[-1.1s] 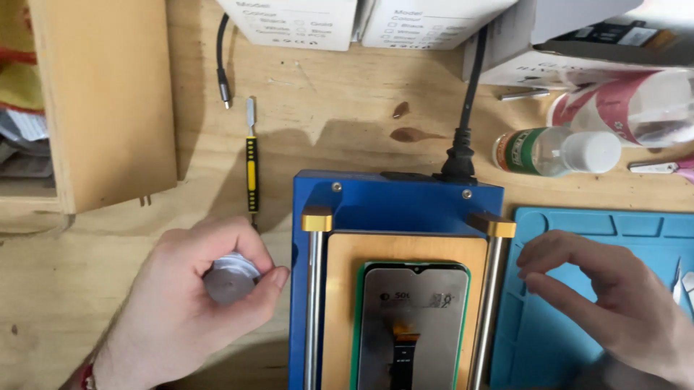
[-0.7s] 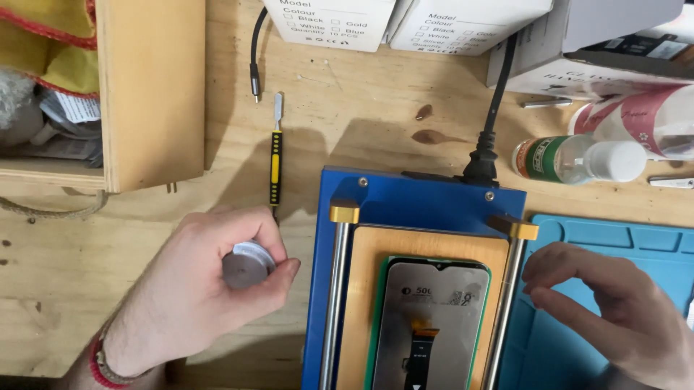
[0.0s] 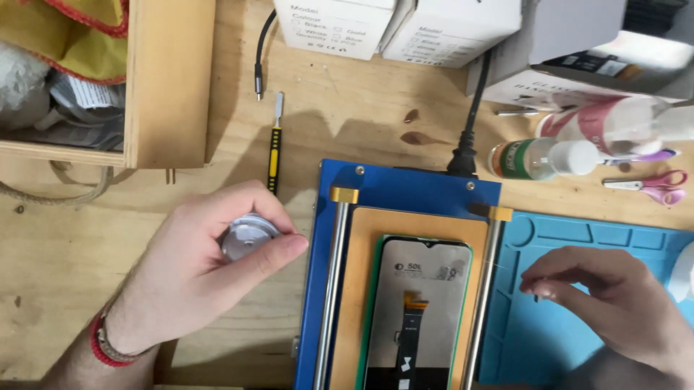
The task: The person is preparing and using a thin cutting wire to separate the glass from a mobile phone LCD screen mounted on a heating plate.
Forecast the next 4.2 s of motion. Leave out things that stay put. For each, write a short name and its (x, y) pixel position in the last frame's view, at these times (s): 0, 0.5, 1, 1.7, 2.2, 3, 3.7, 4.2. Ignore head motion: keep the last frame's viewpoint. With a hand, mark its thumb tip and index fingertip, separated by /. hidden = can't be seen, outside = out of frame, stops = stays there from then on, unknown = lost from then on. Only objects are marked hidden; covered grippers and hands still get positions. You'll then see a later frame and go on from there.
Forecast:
small round spool of cutting wire: (249, 239) (257, 267) (259, 294) (247, 321) (225, 296) (243, 286) (260, 296) (274, 290)
small metal wire handle rod: (537, 295) (515, 310) (518, 303) (501, 296) (503, 301) (506, 312) (517, 328) (520, 333)
left hand: (303, 242)/(289, 248) (279, 245)/(287, 240) (278, 262)/(288, 272) (279, 321)/(272, 288) (233, 289)/(227, 267) (245, 269)/(259, 259) (262, 283)/(280, 275) (287, 257)/(294, 273)
right hand: (537, 287)/(528, 283) (519, 288)/(514, 291) (526, 284)/(515, 285) (509, 271)/(501, 269) (504, 268)/(500, 263) (516, 288)/(508, 293) (520, 302)/(517, 310) (527, 309)/(519, 317)

